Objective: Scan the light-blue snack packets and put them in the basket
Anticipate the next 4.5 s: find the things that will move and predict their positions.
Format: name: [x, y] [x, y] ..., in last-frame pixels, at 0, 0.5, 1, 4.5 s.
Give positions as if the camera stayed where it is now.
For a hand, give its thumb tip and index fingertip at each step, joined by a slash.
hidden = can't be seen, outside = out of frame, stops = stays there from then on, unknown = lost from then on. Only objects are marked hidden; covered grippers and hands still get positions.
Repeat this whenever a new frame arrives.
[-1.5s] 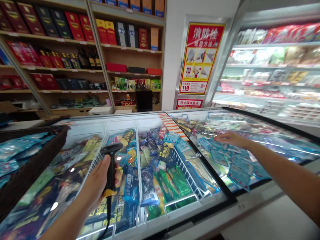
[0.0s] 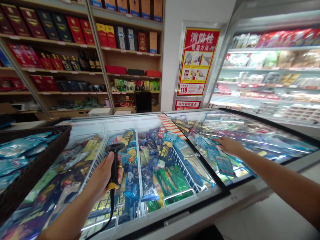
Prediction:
black and yellow barcode scanner: [114, 161] [114, 162] [114, 161] [105, 159]
pile of light-blue snack packets: [213, 153] [209, 150] [191, 149] [180, 147]
left hand: [118, 152]/[117, 161] [117, 151]/[119, 160] [116, 152]/[118, 161] [103, 147]/[110, 157]
right hand: [218, 144]/[212, 141] [208, 134]/[199, 127] [182, 141]/[181, 128] [149, 125]/[153, 134]

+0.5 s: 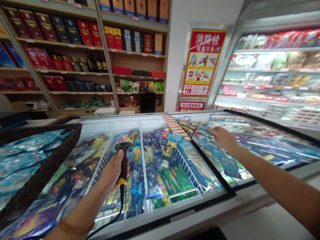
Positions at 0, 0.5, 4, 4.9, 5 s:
black and yellow barcode scanner: [123, 159] [123, 158] [116, 156] [117, 159] [119, 159]
light-blue snack packet: hidden hidden [156, 140] [137, 153] [137, 154]
pile of light-blue snack packets: [214, 151] [196, 149] [185, 147] stops
left hand: [125, 149]/[127, 158] [125, 149]/[127, 158] [115, 144]/[119, 154] [119, 148]/[124, 154] [119, 147]/[124, 154]
right hand: [213, 135]/[204, 128] [187, 141]/[186, 128] [155, 125]/[159, 134] [135, 132]/[143, 144] [136, 131]/[144, 144]

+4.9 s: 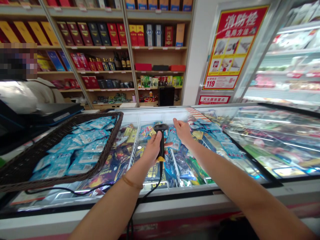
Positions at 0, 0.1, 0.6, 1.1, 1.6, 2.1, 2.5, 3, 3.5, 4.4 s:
black and yellow barcode scanner: [161, 139] [162, 139] [157, 137] [168, 141] [176, 143] [176, 142] [156, 138] [61, 136] [131, 132] [165, 138]
light-blue snack packet: [173, 137] [173, 138] [170, 134] [179, 120] [177, 121] [178, 120] [171, 127] [100, 122] hidden hidden
left hand: [163, 129]/[164, 136] [162, 129]/[164, 136] [155, 127]/[159, 131] [170, 135]/[170, 143] [180, 139]/[176, 148] [180, 140]/[176, 149] [157, 125]/[159, 137] [49, 123]/[63, 131] [127, 119]/[134, 129] [167, 130]/[165, 139]
right hand: [172, 118]/[178, 130] [173, 117]/[179, 130] [171, 137]/[169, 132] [180, 120]/[181, 120] [179, 120]/[181, 121] [179, 120]/[182, 121] [172, 125]/[174, 125] [103, 113]/[109, 115] [159, 120]/[159, 120] [210, 125]/[220, 119]

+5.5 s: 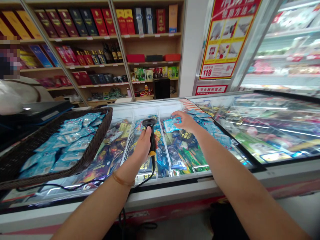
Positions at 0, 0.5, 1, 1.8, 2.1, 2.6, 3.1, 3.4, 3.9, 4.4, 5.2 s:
black and yellow barcode scanner: [151, 133] [151, 134] [151, 134] [154, 135] [165, 136] [168, 137] [163, 136] [114, 126] [43, 142] [123, 126] [149, 132]
light-blue snack packet: [173, 125] [173, 124] [170, 123] [171, 119] [174, 112] [175, 112] [175, 114] [155, 119] [81, 123] hidden hidden
left hand: [151, 125]/[152, 134] [151, 124]/[151, 133] [152, 123]/[152, 133] [154, 125]/[156, 134] [168, 132]/[168, 138] [172, 135]/[169, 143] [166, 130]/[164, 139] [111, 112]/[120, 124] [21, 127]/[45, 137] [119, 115]/[127, 125] [147, 125]/[151, 134]
right hand: [175, 125]/[171, 117] [176, 127]/[174, 119] [171, 125]/[170, 118] [169, 120]/[172, 119] [174, 110]/[176, 115] [175, 108]/[177, 113] [175, 112]/[178, 115] [156, 117]/[160, 118] [85, 113]/[88, 109] [162, 115]/[160, 115] [176, 131]/[170, 130]

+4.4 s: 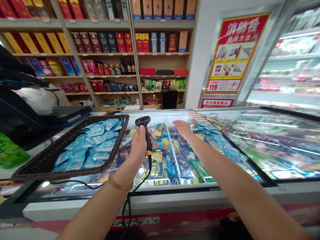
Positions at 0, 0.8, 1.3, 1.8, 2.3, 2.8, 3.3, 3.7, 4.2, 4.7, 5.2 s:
black and yellow barcode scanner: [146, 132] [165, 139] [167, 142] [178, 145] [181, 147] [164, 141] [79, 144] [103, 141] [165, 132] [166, 137] [166, 138]
light-blue snack packet: hidden [186, 136] [181, 136] [186, 127] [186, 126] [180, 131] [115, 126] hidden hidden hidden hidden
light-blue snack packet: hidden hidden hidden hidden hidden hidden hidden hidden hidden [198, 129] [175, 134]
left hand: [144, 122]/[147, 131] [166, 132]/[166, 141] [169, 134]/[168, 143] [180, 141]/[179, 150] [184, 143]/[181, 152] [164, 130]/[165, 142] [69, 130]/[83, 137] [96, 129]/[106, 138] [162, 122]/[166, 131] [166, 129]/[167, 137] [165, 130]/[166, 138]
right hand: [174, 125]/[172, 124] [186, 140]/[180, 139] [178, 141]/[183, 134] [184, 124]/[189, 128] [185, 123]/[189, 125] [179, 128]/[182, 128] [117, 125]/[122, 124] [139, 129]/[138, 127] [195, 129]/[193, 127] [193, 129]/[194, 127] [180, 131]/[184, 133]

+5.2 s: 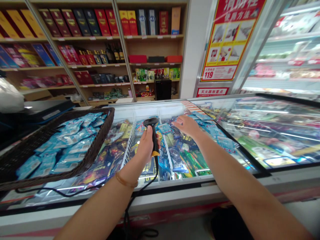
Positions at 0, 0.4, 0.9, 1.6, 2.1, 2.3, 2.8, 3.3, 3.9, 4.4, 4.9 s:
black and yellow barcode scanner: [153, 133] [155, 133] [164, 139] [165, 140] [170, 138] [171, 138] [166, 137] [69, 133] [66, 136] [152, 129] [152, 133]
light-blue snack packet: [166, 127] [167, 125] [177, 123] [177, 121] [178, 116] [178, 115] [176, 117] [118, 116] hidden hidden hidden
left hand: [151, 124]/[154, 132] [152, 124]/[156, 134] [165, 130]/[165, 140] [165, 131]/[165, 140] [172, 135]/[170, 142] [173, 135]/[171, 144] [169, 131]/[167, 140] [59, 123]/[78, 133] [50, 123]/[73, 132] [151, 120]/[154, 130] [151, 127]/[153, 134]
right hand: [172, 123]/[176, 125] [168, 130]/[170, 126] [177, 119]/[177, 118] [177, 119]/[176, 119] [177, 115]/[179, 118] [178, 114]/[179, 117] [176, 115]/[178, 119] [122, 113]/[124, 113] [124, 117]/[124, 113] [185, 123]/[183, 121] [186, 123]/[188, 121]

